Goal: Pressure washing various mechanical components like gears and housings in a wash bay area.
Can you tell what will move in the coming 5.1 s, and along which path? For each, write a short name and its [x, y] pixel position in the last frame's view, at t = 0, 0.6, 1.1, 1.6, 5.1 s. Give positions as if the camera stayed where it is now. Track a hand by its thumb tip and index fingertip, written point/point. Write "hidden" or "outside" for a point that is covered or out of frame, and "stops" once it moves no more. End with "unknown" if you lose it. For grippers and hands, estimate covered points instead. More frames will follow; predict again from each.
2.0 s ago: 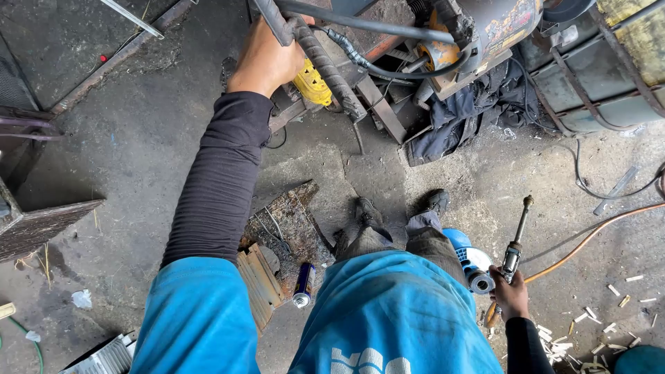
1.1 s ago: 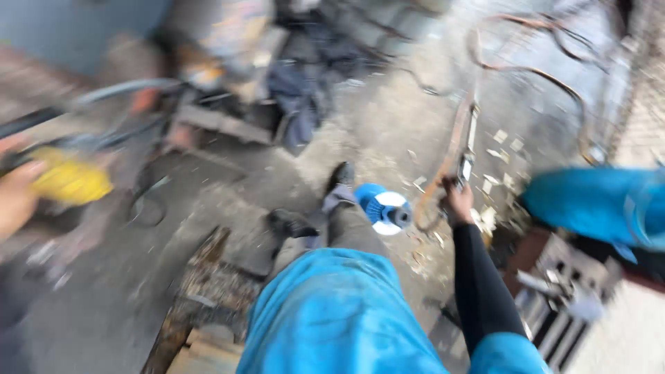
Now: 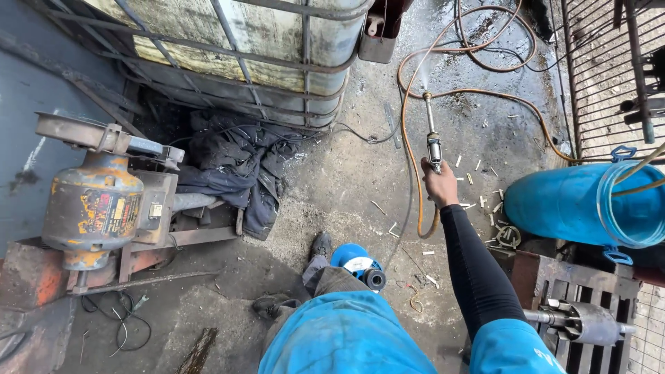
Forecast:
metal pressure washer spray gun with orange hose: [433, 143] [440, 132] [457, 149] [489, 95] outside
right hand: [420, 161]/[423, 169] [428, 149]/[429, 159] [449, 163]/[450, 176] [484, 108]/[480, 127] [518, 2]/[516, 12]

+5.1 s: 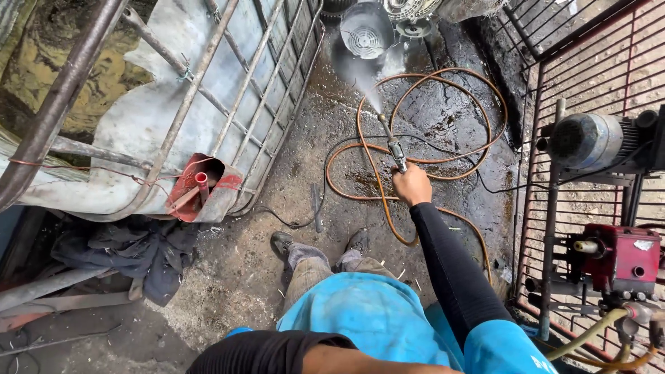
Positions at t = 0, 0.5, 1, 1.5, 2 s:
metal pressure washer spray gun with orange hose: [395, 148] [382, 143] [405, 148] [429, 152] [410, 162]
right hand: [392, 170]/[398, 173] [383, 165]/[390, 166] [406, 167]/[410, 173] [427, 174]/[430, 180] [409, 180]/[413, 185]

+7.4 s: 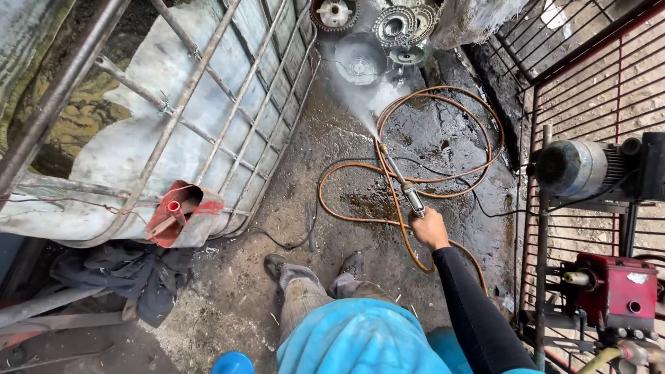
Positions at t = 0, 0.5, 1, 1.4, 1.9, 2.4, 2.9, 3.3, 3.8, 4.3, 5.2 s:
metal pressure washer spray gun with orange hose: [408, 190] [422, 190] [412, 185] [397, 157] [394, 141] [390, 157] [411, 148] [415, 139] [418, 137] [411, 136] [414, 127]
right hand: [408, 217]/[410, 219] [414, 218]/[414, 223] [416, 219]/[417, 202] [408, 187]/[410, 178] [400, 172]/[405, 157] [398, 186]/[398, 172] [410, 177]/[408, 174] [418, 172]/[419, 160] [421, 170]/[423, 158] [418, 171]/[420, 155] [419, 163]/[423, 149]

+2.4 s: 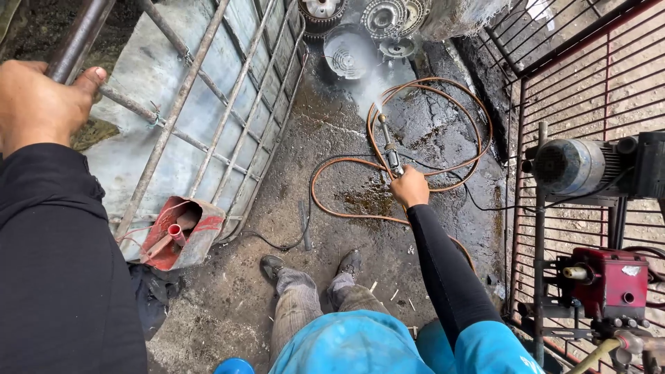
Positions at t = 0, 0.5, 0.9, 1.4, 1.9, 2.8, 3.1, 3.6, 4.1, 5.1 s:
metal pressure washer spray gun with orange hose: [392, 155] [414, 145] [417, 136] [420, 134] [413, 133] [417, 123] [429, 122] [425, 138] [409, 128] [422, 125]
left hand: [101, 65]/[64, 89] [96, 65]/[51, 76] [97, 67]/[52, 81] [97, 69]/[54, 85] [97, 68]/[51, 86] [93, 70]/[44, 82] [93, 71]/[47, 84] [93, 69]/[42, 78] stops
right hand: [402, 185]/[400, 169] [413, 175]/[410, 172] [421, 170]/[421, 157] [424, 168]/[425, 154] [422, 169]/[422, 152] [423, 161]/[426, 146] [430, 160]/[432, 148] [425, 174]/[431, 160] [413, 167]/[417, 150] [429, 162]/[424, 154]

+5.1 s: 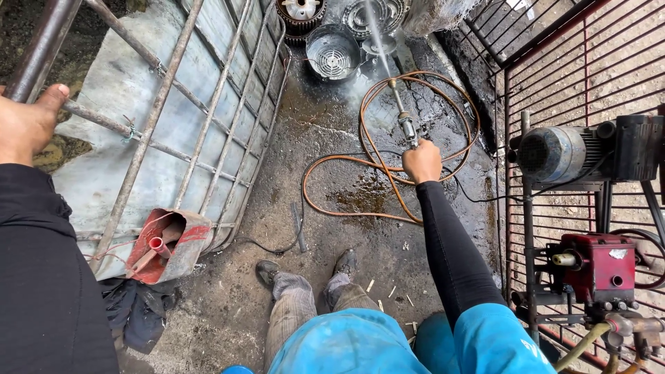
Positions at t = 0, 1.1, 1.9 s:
metal pressure washer spray gun with orange hose: [405, 122] [422, 137] [392, 169]
left hand: [64, 79]/[17, 94] [62, 78]/[23, 101] [61, 75]/[42, 113]
right hand: [414, 159]/[409, 151] [419, 171]/[416, 168] [403, 200]/[398, 189]

